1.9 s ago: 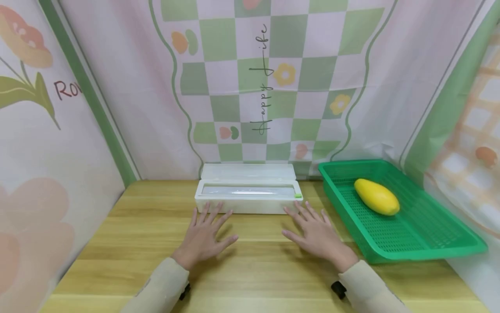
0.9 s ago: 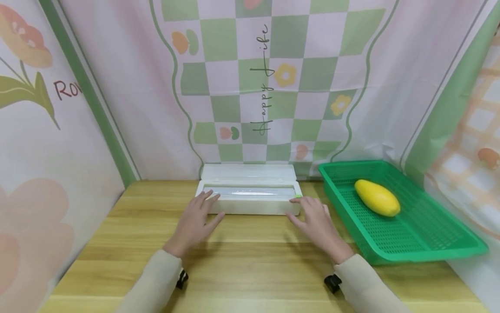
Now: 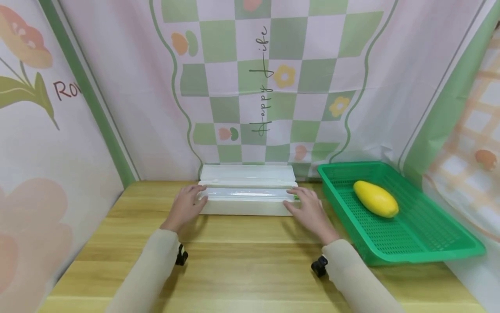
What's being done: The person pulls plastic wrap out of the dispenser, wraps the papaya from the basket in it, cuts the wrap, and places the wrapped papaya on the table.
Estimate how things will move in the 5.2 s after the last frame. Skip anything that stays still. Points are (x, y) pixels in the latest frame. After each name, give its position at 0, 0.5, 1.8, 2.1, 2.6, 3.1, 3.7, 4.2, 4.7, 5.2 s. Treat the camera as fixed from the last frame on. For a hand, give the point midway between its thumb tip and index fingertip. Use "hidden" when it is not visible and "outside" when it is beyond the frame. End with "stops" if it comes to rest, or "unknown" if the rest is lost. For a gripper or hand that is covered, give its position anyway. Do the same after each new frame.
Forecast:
clear plastic wrap sheet: (248, 194) (248, 194) (247, 192) (247, 190) (247, 188) (248, 185) (248, 182) (248, 179) (248, 176) (249, 173)
left hand: (218, 192) (218, 194) (217, 186) (217, 184) (216, 180) (214, 175) (213, 168) (212, 164) (210, 157) (209, 150)
right hand: (296, 196) (295, 193) (298, 188) (298, 186) (299, 182) (300, 177) (302, 171) (304, 167) (308, 160) (310, 152)

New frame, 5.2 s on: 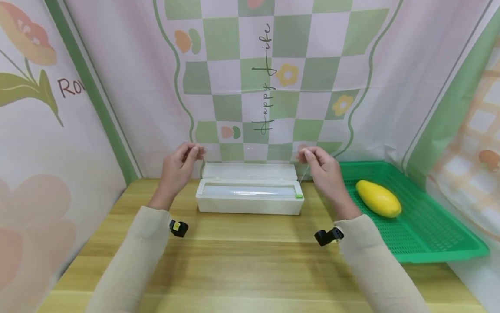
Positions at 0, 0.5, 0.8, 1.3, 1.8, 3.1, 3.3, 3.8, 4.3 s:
clear plastic wrap sheet: (251, 171) (251, 168) (251, 165) (251, 162) (251, 159) (251, 166) (251, 168) (252, 175) (251, 185)
left hand: (211, 149) (209, 142) (209, 137) (206, 130) (204, 125) (196, 141) (197, 142) (199, 153) (203, 168)
right hand: (313, 152) (315, 145) (316, 140) (318, 133) (321, 126) (326, 143) (327, 148) (327, 160) (324, 180)

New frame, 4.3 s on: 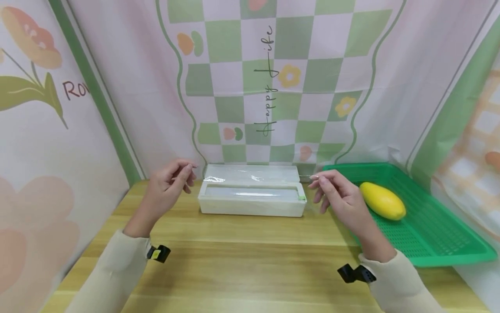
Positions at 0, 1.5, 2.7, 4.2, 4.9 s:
clear plastic wrap sheet: (253, 186) (254, 222) (252, 239) (250, 254) (251, 257)
left hand: (205, 170) (209, 227) (209, 264) (218, 262) (218, 256)
right hand: (327, 181) (324, 238) (321, 279) (314, 290) (316, 277)

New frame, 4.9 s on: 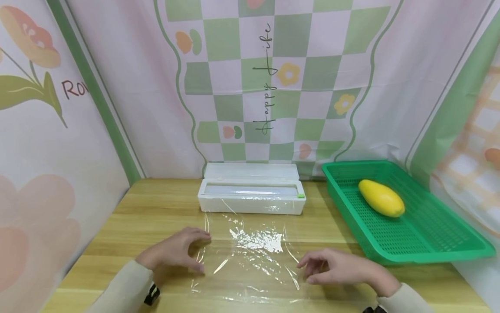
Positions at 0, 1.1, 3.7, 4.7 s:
yellow papaya: (382, 198) (382, 198) (382, 193) (366, 175)
right hand: (315, 275) (356, 192) (398, 190) (384, 173)

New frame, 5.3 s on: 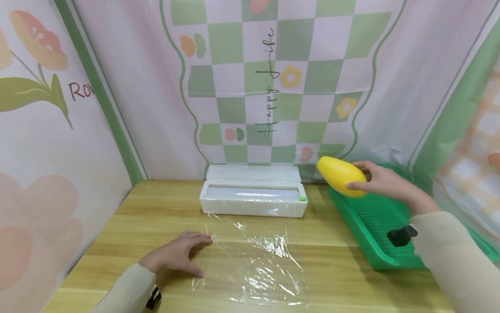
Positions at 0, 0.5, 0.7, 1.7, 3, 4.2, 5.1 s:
yellow papaya: (342, 177) (306, 190) (297, 196) (256, 228) (248, 245) stops
right hand: (360, 174) (323, 189) (313, 194) (274, 227) (264, 241) (269, 235) (298, 272)

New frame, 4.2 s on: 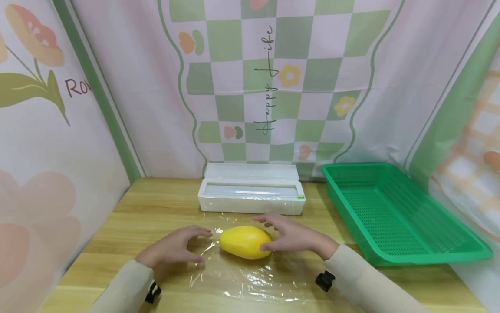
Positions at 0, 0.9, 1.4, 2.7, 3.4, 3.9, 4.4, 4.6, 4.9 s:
clear plastic wrap sheet: (250, 260) (250, 260) (250, 260) (251, 242) (251, 234) (251, 232) stops
left hand: (219, 248) (218, 256) (215, 290) (216, 257) (224, 236) (231, 230) (233, 228) stops
right hand: (268, 232) (296, 269) (307, 301) (308, 262) (305, 240) (300, 239) (301, 223) (287, 230) (271, 236)

